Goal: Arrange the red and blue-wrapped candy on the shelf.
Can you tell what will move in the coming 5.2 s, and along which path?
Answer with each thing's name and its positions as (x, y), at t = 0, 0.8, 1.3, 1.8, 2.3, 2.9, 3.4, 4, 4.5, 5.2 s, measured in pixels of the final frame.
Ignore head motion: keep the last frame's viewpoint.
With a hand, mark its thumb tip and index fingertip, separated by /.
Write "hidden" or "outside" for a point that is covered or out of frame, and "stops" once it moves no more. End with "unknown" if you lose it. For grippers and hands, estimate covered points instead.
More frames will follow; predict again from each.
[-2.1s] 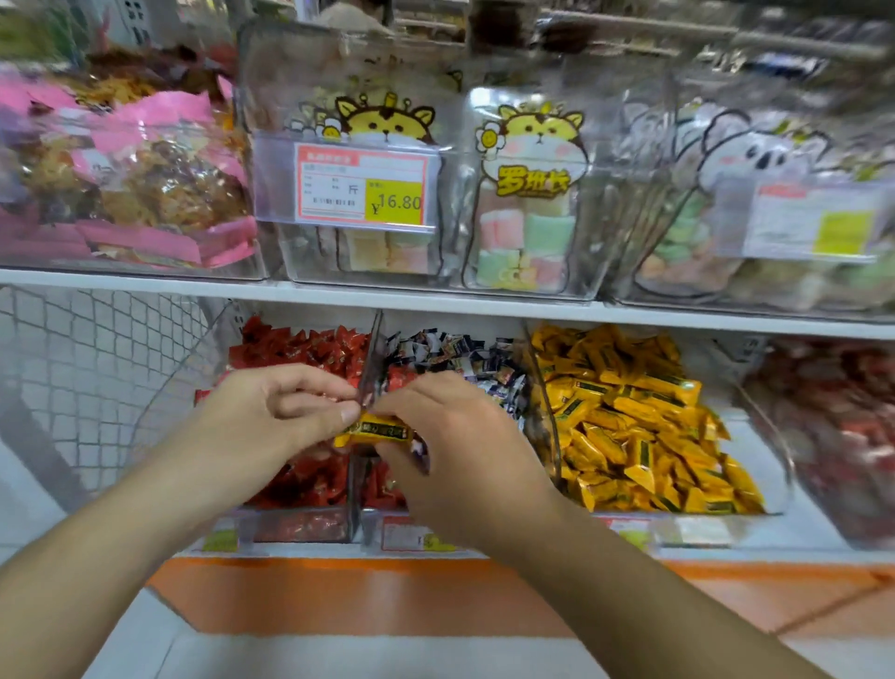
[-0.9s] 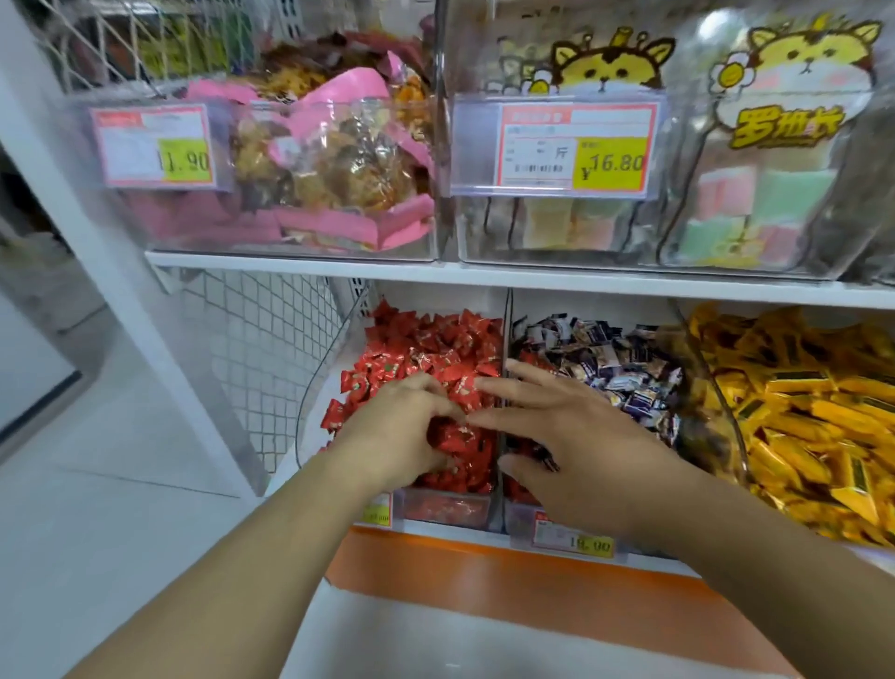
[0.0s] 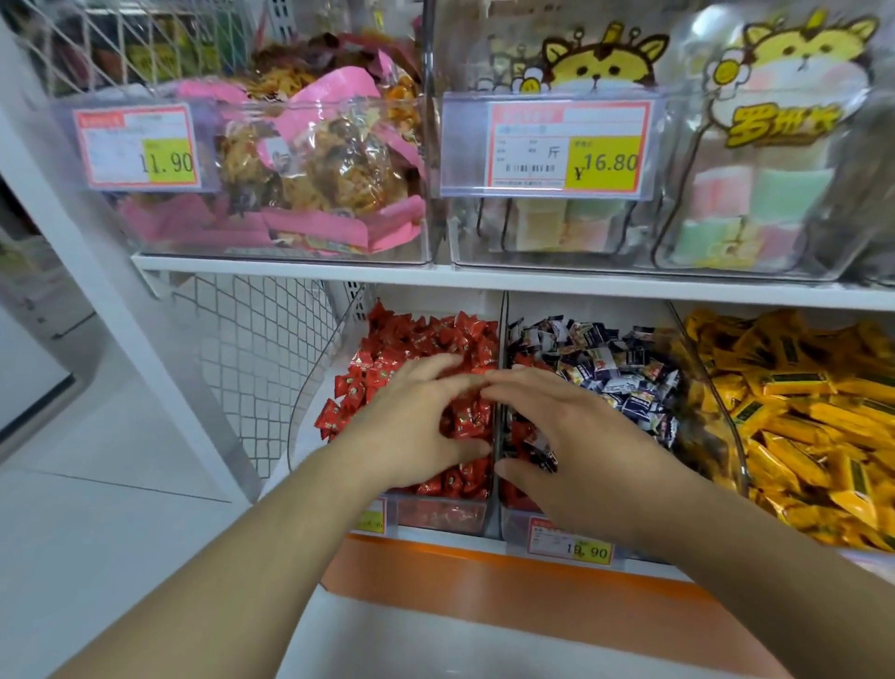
left hand: (487, 447)/(487, 368) (447, 423)/(451, 386) (474, 410)/(478, 382) (466, 391)/(477, 342) (480, 387)/(479, 360) (462, 443)/(482, 376) (446, 461)/(472, 390) (458, 447)/(477, 380) (471, 422)/(474, 380) (450, 484)/(464, 414)

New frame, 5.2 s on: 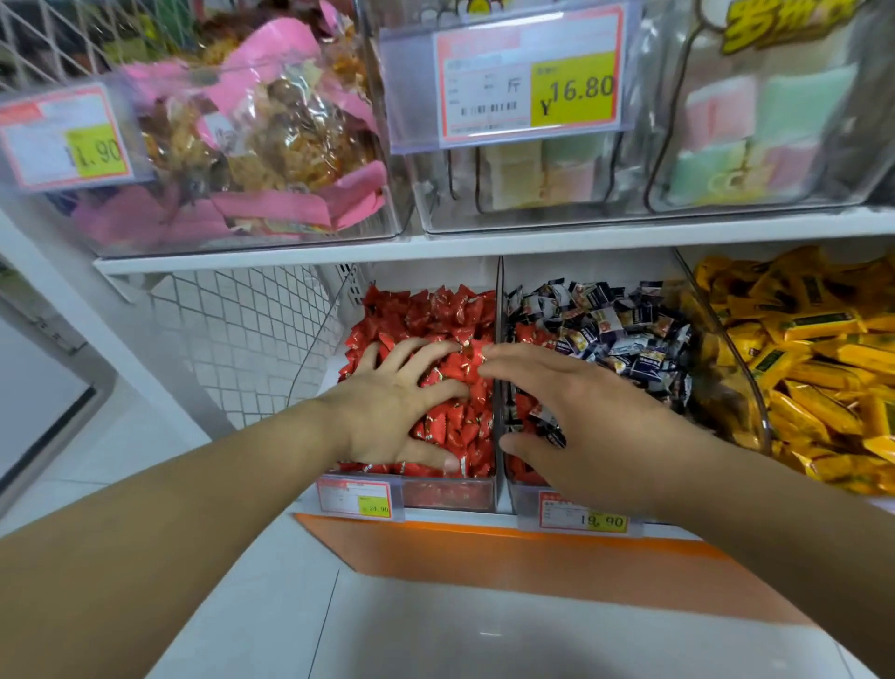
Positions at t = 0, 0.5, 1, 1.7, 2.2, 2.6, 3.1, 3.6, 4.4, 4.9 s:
left hand: (457, 463)/(467, 391) (466, 395)/(469, 353) (465, 421)/(424, 350) (341, 395)/(332, 328) (299, 367)/(314, 323) (291, 370)/(316, 331) (288, 368)/(314, 329) (295, 372)/(327, 341) (346, 359)/(351, 313) (515, 406)/(508, 326)
right hand: (498, 433)/(476, 355) (499, 434)/(472, 354) (503, 430)/(475, 350) (494, 410)/(442, 345) (331, 454)/(327, 379) (377, 391)/(391, 355) (313, 460)/(313, 397) (379, 413)/(370, 374) (443, 410)/(434, 337) (554, 413)/(530, 366)

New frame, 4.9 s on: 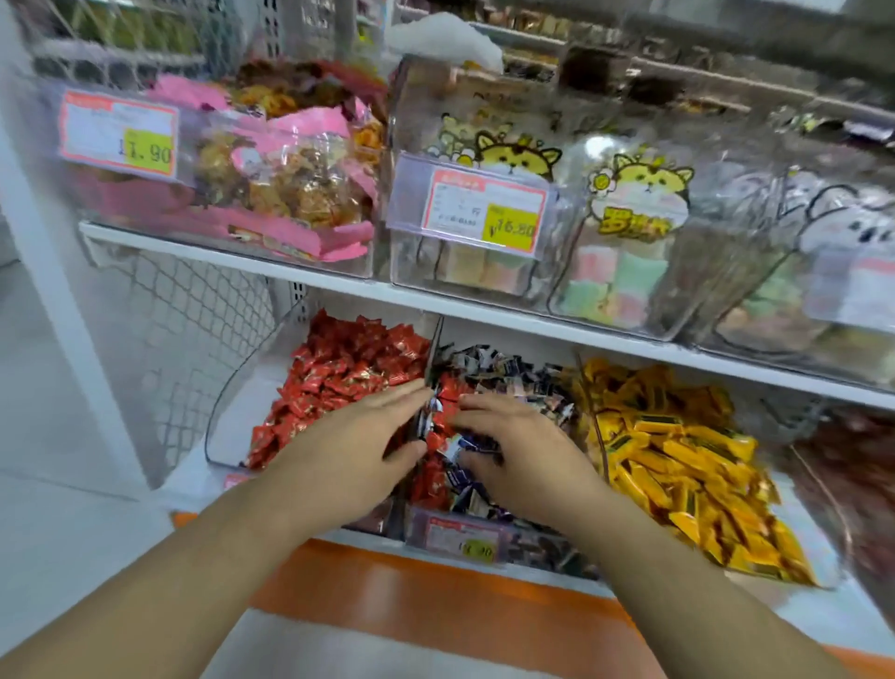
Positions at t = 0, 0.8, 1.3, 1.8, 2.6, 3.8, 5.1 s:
red-wrapped candy: hidden (447, 423) (474, 390) (446, 392) hidden hidden hidden
left hand: (427, 436)/(437, 370) (424, 432)/(431, 368) (430, 417)/(440, 373) (452, 422)/(450, 403) (356, 381)/(369, 343) (421, 421)/(428, 374) (326, 373)/(328, 326)
right hand: (457, 450)/(446, 408) (456, 434)/(436, 401) (477, 393)/(471, 377) (457, 401)/(456, 383) (465, 395)/(450, 382) (463, 449)/(459, 444) (443, 356)/(437, 345)

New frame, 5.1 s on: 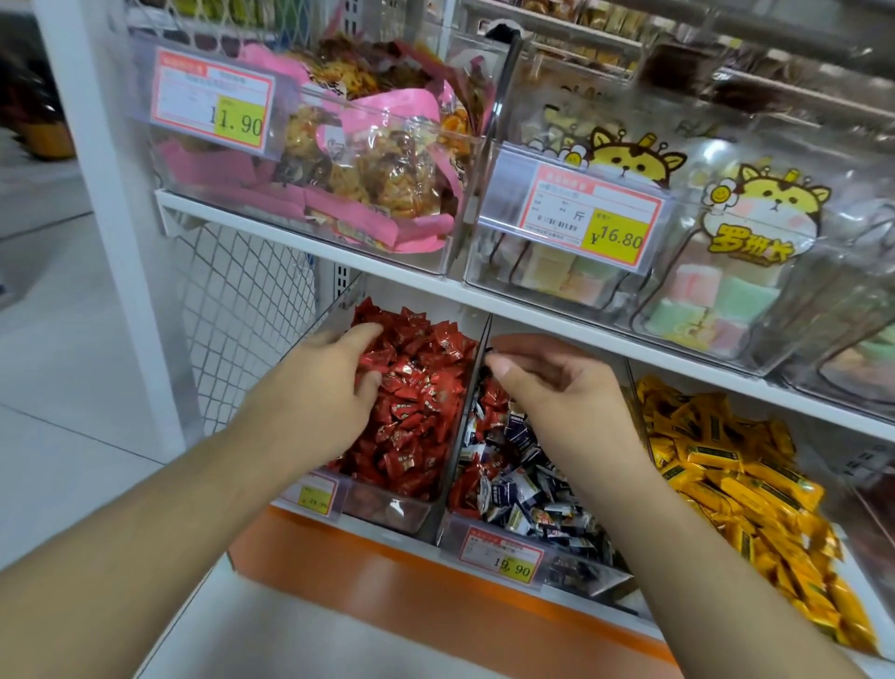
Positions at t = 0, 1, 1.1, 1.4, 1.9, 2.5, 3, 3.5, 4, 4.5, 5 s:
red-wrapped candy: hidden hidden hidden (509, 420) (531, 390) (482, 393) (376, 361) hidden hidden hidden hidden
red-wrapped candy: hidden hidden hidden hidden hidden hidden hidden hidden (504, 431) (508, 388) (366, 348)
left hand: (379, 367)/(383, 319) (473, 430)/(483, 369) (473, 429)/(482, 369) (475, 428)/(483, 369) (476, 424)/(487, 368) (504, 401)/(495, 372) (387, 370)/(388, 343) (482, 433)/(488, 373) (482, 435)/(491, 373) (510, 403)/(513, 353) (368, 361)/(381, 331)
right hand: (505, 364)/(499, 351) (493, 432)/(488, 363) (492, 433)/(480, 378) (508, 430)/(506, 420) (537, 403)/(542, 395) (492, 425)/(495, 388) (576, 424)/(569, 400) (514, 443)/(500, 394) (529, 431)/(519, 435) (523, 398)/(523, 394) (476, 374)/(478, 370)

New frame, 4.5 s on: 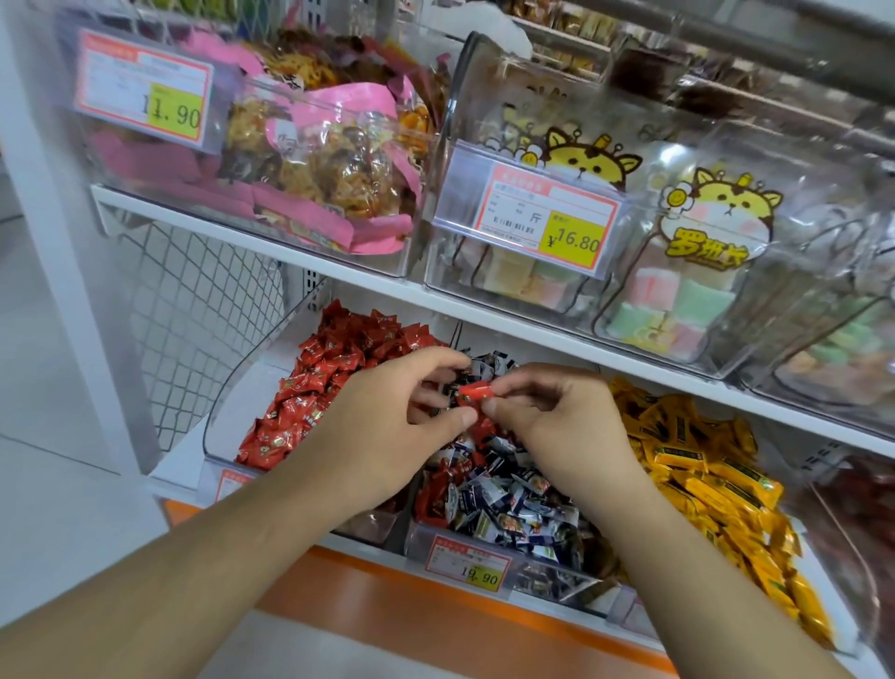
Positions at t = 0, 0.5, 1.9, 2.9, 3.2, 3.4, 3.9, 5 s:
red-wrapped candy: (474, 393) (327, 354) hidden hidden hidden hidden hidden hidden
red-wrapped candy: hidden hidden (477, 434) (469, 388) (418, 393) (345, 365) hidden hidden
red-wrapped candy: hidden hidden hidden hidden hidden hidden (482, 429) (496, 405)
left hand: (474, 409)/(477, 358) (329, 367)/(343, 336) (437, 436)/(452, 375) (462, 418)/(458, 350) (439, 410)/(434, 388) (364, 381)/(366, 349) (441, 433)/(451, 373) (456, 429)/(456, 381)
right hand: (489, 403)/(489, 399) (439, 380)/(441, 376) (481, 447)/(456, 410) (491, 395)/(490, 384) (441, 395)/(437, 376) (499, 376)/(489, 364) (495, 444)/(474, 410) (495, 405)/(506, 392)

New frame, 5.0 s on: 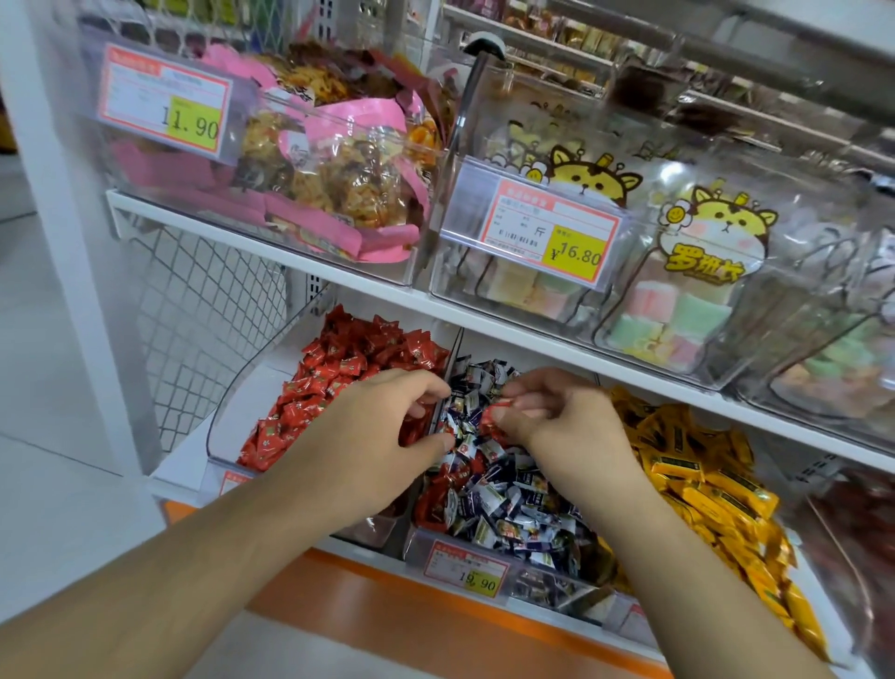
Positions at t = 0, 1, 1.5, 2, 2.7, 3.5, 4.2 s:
red-wrapped candy: hidden (478, 412) (389, 393) hidden hidden hidden hidden
left hand: (457, 434)/(457, 387) (423, 420)/(433, 389) (407, 407)/(408, 373) (442, 438)/(458, 396) (382, 400)/(386, 348) (437, 430)/(445, 409) (415, 417)/(413, 366)
right hand: (495, 411)/(507, 399) (508, 417)/(493, 418) (495, 409)/(482, 404) (504, 463)/(481, 468) (484, 423)/(466, 417) (491, 461)/(470, 464) (449, 474)/(454, 457)

